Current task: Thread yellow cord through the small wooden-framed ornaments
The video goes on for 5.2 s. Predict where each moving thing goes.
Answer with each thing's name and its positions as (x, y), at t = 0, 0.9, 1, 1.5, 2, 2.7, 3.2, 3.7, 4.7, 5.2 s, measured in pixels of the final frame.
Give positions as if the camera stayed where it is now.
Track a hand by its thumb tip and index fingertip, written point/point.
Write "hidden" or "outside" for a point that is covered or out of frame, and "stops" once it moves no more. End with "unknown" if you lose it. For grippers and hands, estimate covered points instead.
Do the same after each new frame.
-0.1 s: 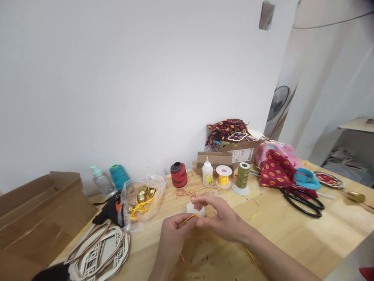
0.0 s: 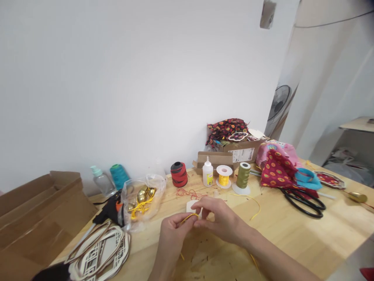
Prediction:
yellow cord: (194, 215) (197, 217) (197, 217) (197, 214) (200, 216) (199, 218) (195, 211) (200, 215) (205, 221) (200, 218)
left hand: (197, 216)/(199, 215) (196, 213)/(200, 219) (196, 213)/(199, 222) (196, 214)/(198, 221) (201, 217)/(202, 214) (201, 218)/(204, 213) (194, 212)/(196, 211) (199, 214)/(199, 213) (204, 221)/(205, 220) (198, 214)/(197, 219)
right hand: (196, 226)/(191, 211) (203, 213)/(198, 219) (203, 214)/(199, 221) (201, 209)/(199, 215) (204, 207)/(202, 215) (203, 207)/(201, 213) (203, 215)/(197, 213) (203, 203)/(202, 213) (200, 207)/(203, 216) (207, 212)/(193, 205)

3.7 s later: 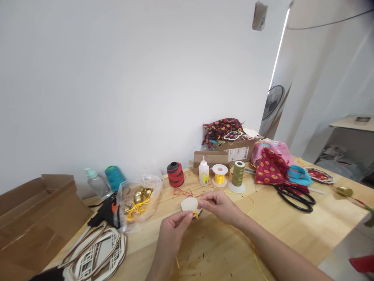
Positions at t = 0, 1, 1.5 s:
yellow cord: (195, 214) (200, 220) (195, 217)
left hand: (194, 213)/(194, 212) (200, 219)/(201, 219) (194, 213)/(193, 218)
right hand: (198, 202)/(198, 212) (196, 206)/(198, 215) (202, 211)/(189, 204)

